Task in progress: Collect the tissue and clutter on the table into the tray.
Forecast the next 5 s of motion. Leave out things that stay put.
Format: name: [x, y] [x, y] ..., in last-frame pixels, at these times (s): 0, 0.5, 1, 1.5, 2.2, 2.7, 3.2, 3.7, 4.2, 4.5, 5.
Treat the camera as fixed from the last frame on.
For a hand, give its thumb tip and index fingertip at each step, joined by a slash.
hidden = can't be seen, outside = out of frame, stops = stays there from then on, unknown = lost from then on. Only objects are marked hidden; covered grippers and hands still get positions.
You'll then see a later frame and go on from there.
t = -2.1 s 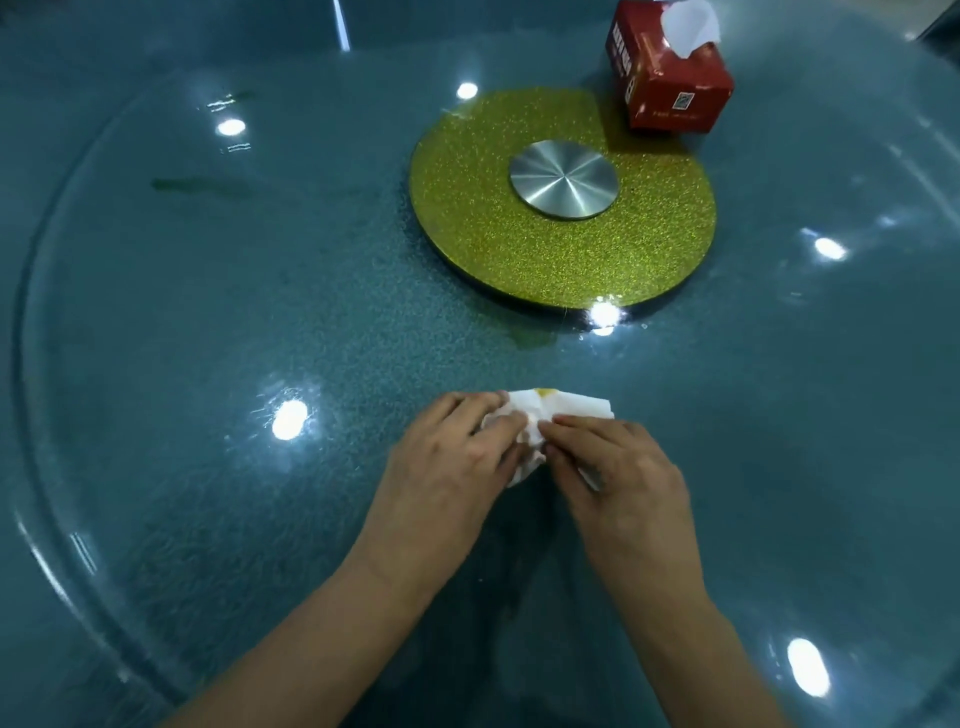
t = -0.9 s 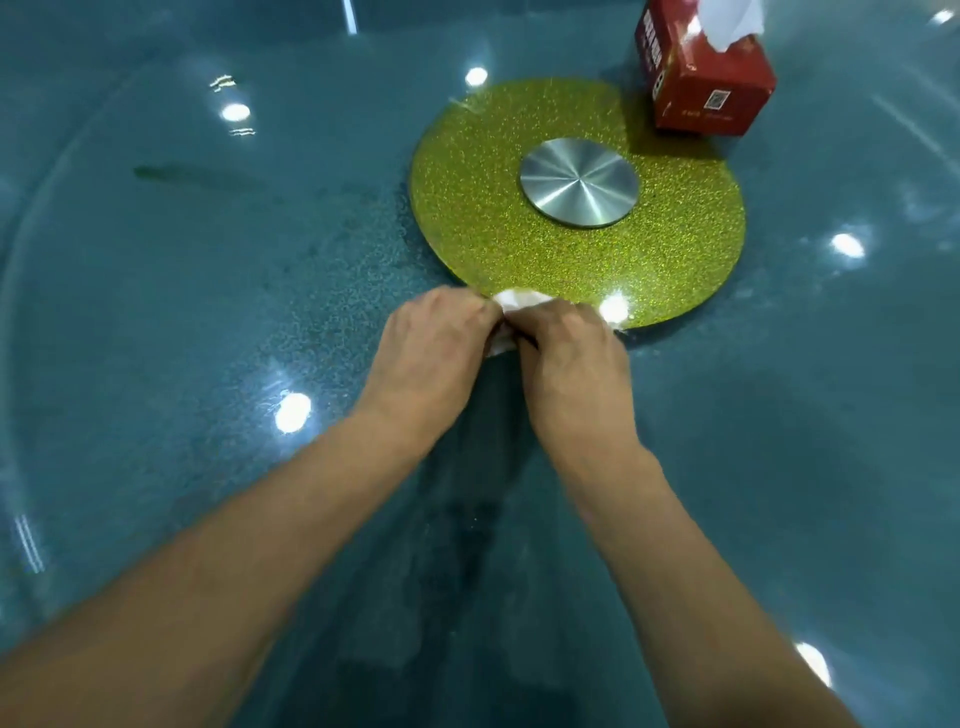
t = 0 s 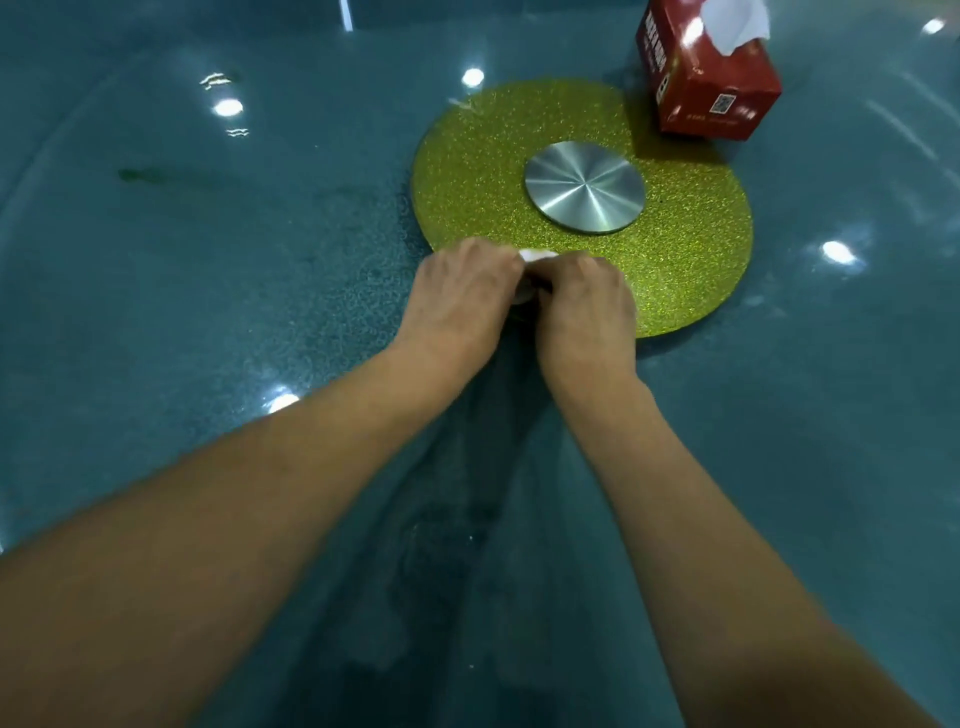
stained white tissue: [531, 270] [515, 274] [522, 488] [525, 559] [565, 558] [539, 566] [525, 564] [528, 590] [505, 659] [488, 709] outside
left hand: [519, 266]/[500, 273] [508, 276]/[486, 287] [478, 536]/[479, 522] [345, 605]/[349, 520] [340, 698]/[303, 578] outside/[415, 685] outside/[319, 666] outside outside/[249, 695] outside/[260, 716] outside
right hand: [541, 279]/[523, 283] [522, 281]/[507, 281] [525, 529]/[496, 500] [481, 582]/[515, 566] [570, 583]/[570, 559] [534, 596]/[534, 564] [518, 593]/[520, 564] [523, 626]/[525, 591] [484, 691]/[491, 654] outside/[471, 707] outside

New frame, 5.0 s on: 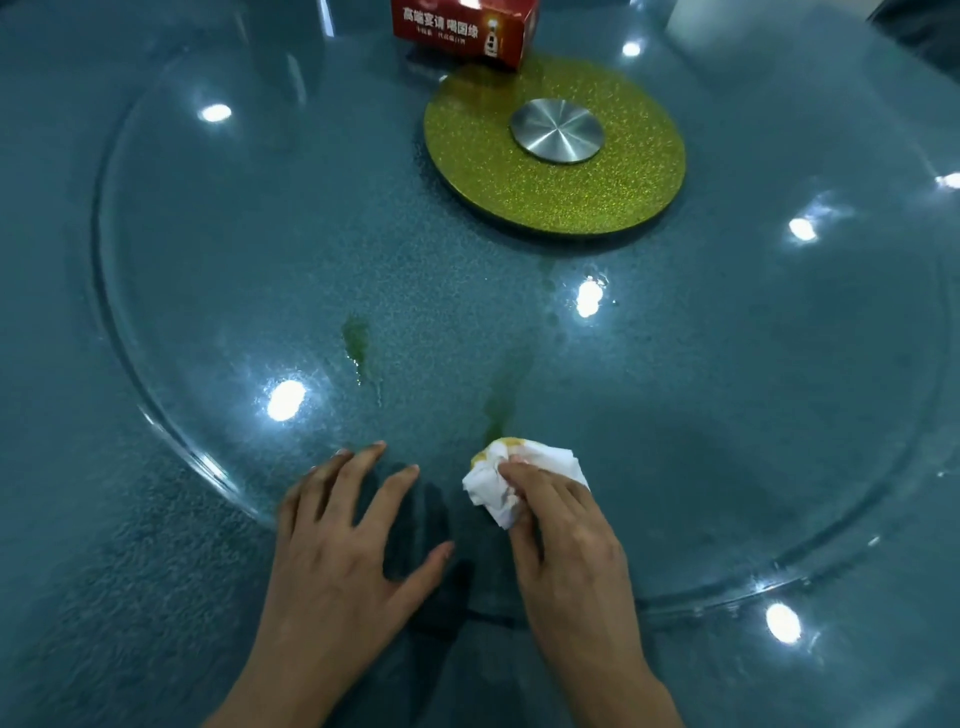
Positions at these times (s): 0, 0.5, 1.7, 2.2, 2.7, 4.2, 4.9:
stained white tissue: [518, 473] [513, 466] [624, 202] [639, 241] [635, 401] [666, 326] [475, 454]
left hand: [438, 541]/[407, 471] [477, 513]/[488, 481] [609, 198]/[610, 204] [626, 238]/[622, 238] [617, 444]/[640, 414] [633, 361]/[654, 335] [451, 500]/[466, 473]
right hand: [519, 512]/[504, 469] [521, 506]/[502, 478] [643, 213]/[625, 218] [647, 255]/[633, 258] [656, 440]/[633, 414] [681, 355]/[661, 331] [490, 493]/[470, 463]

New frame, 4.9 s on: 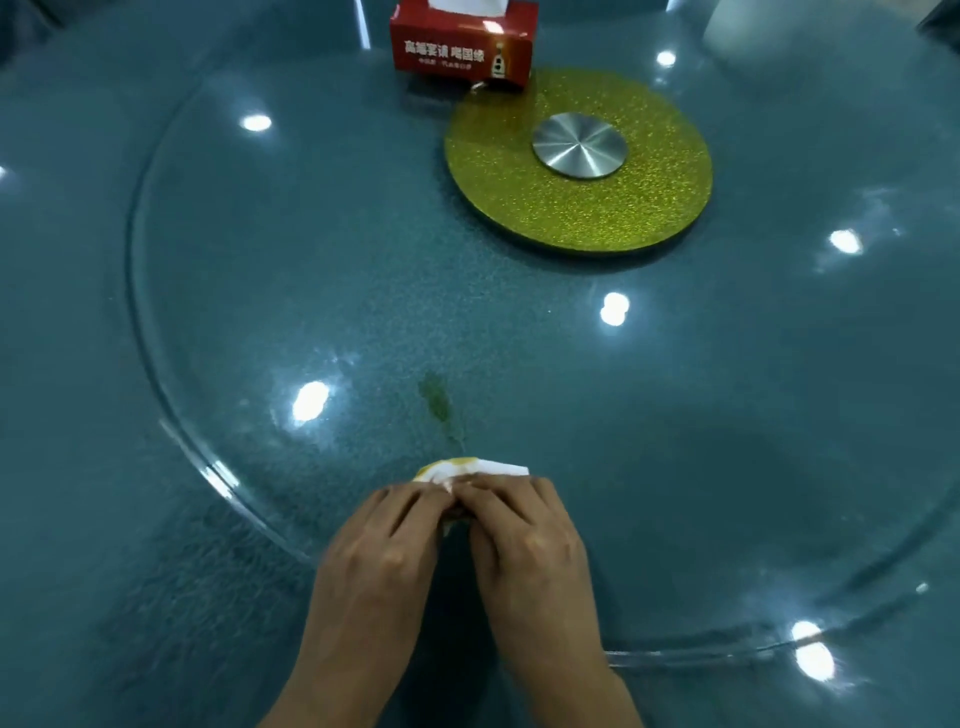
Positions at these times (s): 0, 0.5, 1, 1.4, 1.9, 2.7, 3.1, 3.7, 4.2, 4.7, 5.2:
stained white tissue: [465, 477] [439, 489] [420, 401] [410, 344] [417, 480] [368, 374] [409, 395] [447, 445] [434, 472] [518, 530] [731, 685]
left hand: [438, 524]/[454, 496] [380, 510]/[360, 434] [390, 564]/[338, 417] [389, 568]/[336, 417] [397, 570]/[349, 428] [396, 571]/[313, 420] [406, 577]/[327, 429] [415, 577]/[336, 438] [415, 529]/[420, 480] [479, 559]/[500, 540] [690, 718]/[715, 703]
right hand: [478, 518]/[459, 486] [430, 517]/[429, 488] [428, 422]/[420, 388] [419, 374]/[405, 361] [420, 508]/[406, 478] [379, 398]/[370, 380] [411, 425]/[400, 408] [437, 474]/[428, 447] [455, 501]/[451, 478] [533, 562]/[519, 523] outside/[759, 720]

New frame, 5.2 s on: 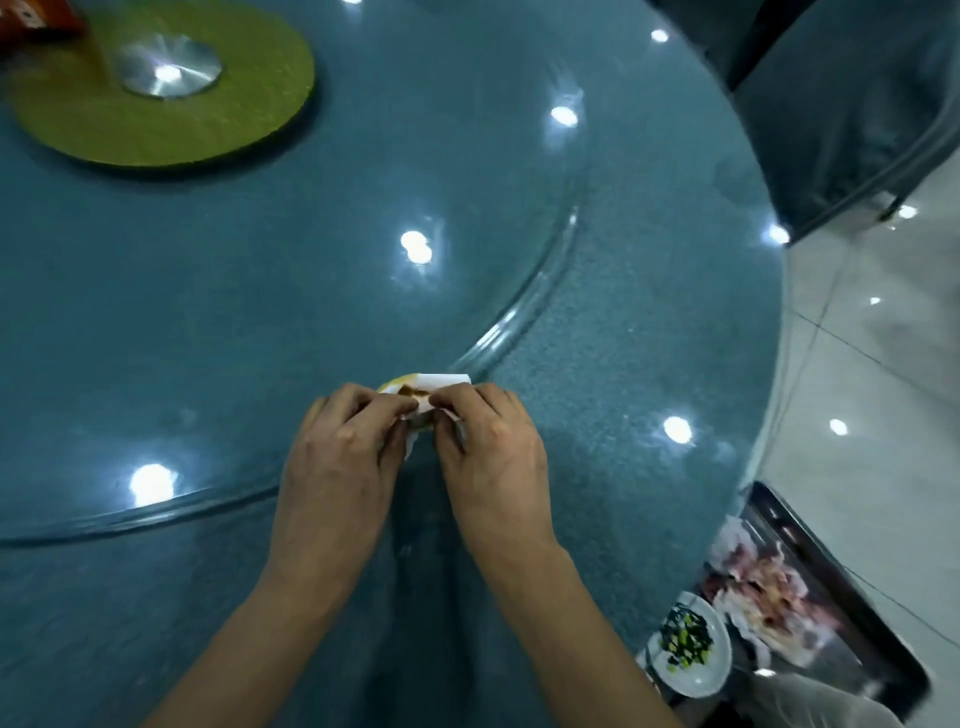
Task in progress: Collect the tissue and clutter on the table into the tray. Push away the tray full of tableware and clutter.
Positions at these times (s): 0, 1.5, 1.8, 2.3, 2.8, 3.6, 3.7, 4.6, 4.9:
stained white tissue: [422, 395] outside outside outside outside [892, 631] [865, 634] [809, 621] [809, 621]
steel tray of tableware: [780, 638] [780, 638] [780, 638] [780, 638] [780, 638] [780, 638] [780, 638] [780, 638] outside
left hand: [406, 434]/[415, 412] outside outside outside outside [957, 681]/[927, 630] [937, 684]/[906, 637] outside outside
right hand: [454, 423]/[446, 405] outside outside outside outside [940, 638]/[915, 618] [924, 634]/[898, 612] [859, 609]/[849, 571] [845, 616]/[835, 575]

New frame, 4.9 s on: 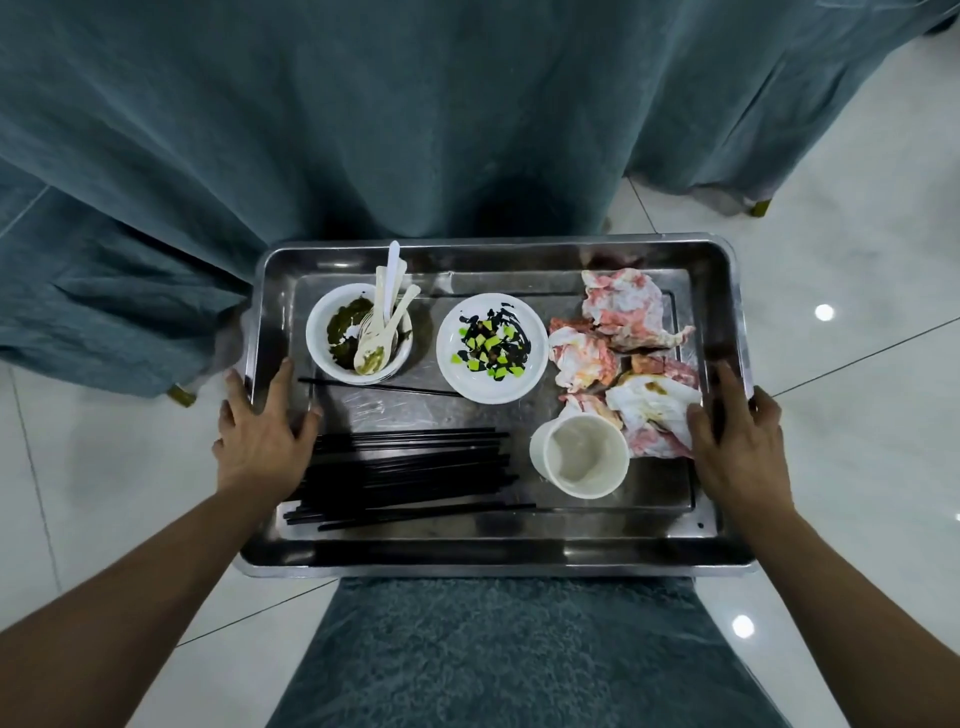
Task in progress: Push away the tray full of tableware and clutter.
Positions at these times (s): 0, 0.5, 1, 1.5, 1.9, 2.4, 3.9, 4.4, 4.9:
steel tray of tableware: [495, 405] [490, 408] [516, 403] [586, 414] [701, 433] outside hidden hidden hidden
left hand: [317, 412]/[287, 363] [334, 396]/[292, 352] [345, 380]/[297, 328] [379, 371]/[319, 301] [536, 324]/[420, 225] unknown
right hand: [696, 408]/[723, 366] [674, 402]/[725, 362] [771, 393]/[826, 356] outside outside unknown

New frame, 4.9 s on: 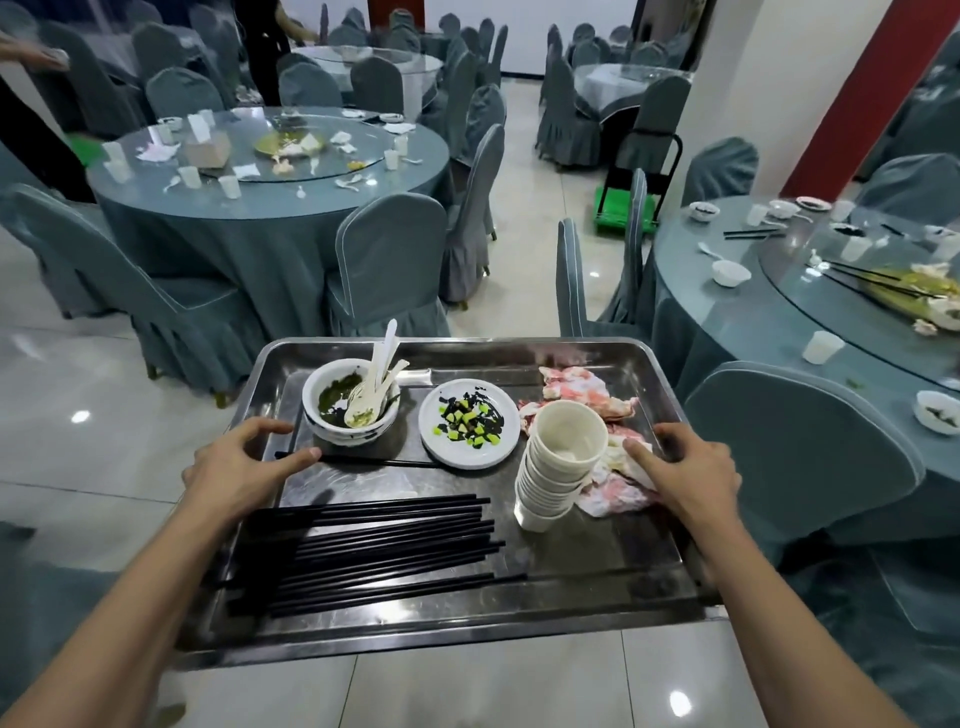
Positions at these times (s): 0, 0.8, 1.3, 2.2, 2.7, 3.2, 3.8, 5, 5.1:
steel tray of tableware: [454, 488] [461, 290] [479, 225] [520, 160] [519, 133] [539, 119] [556, 104] [578, 90] [579, 87]
left hand: [327, 441]/[297, 427] [379, 247]/[362, 239] [411, 188]/[396, 186] [471, 119]/[458, 130] [479, 97]/[471, 104] [504, 87]/[496, 93] [526, 79]/[518, 80] [551, 71]/[545, 70] [552, 70]/[546, 69]
right hand: [630, 436]/[654, 426] [579, 267]/[604, 279] [577, 210]/[604, 225] [592, 152]/[612, 165] [582, 129]/[602, 143] [594, 113]/[611, 128] [606, 96]/[620, 110] [619, 86]/[629, 92] [619, 85]/[628, 90]

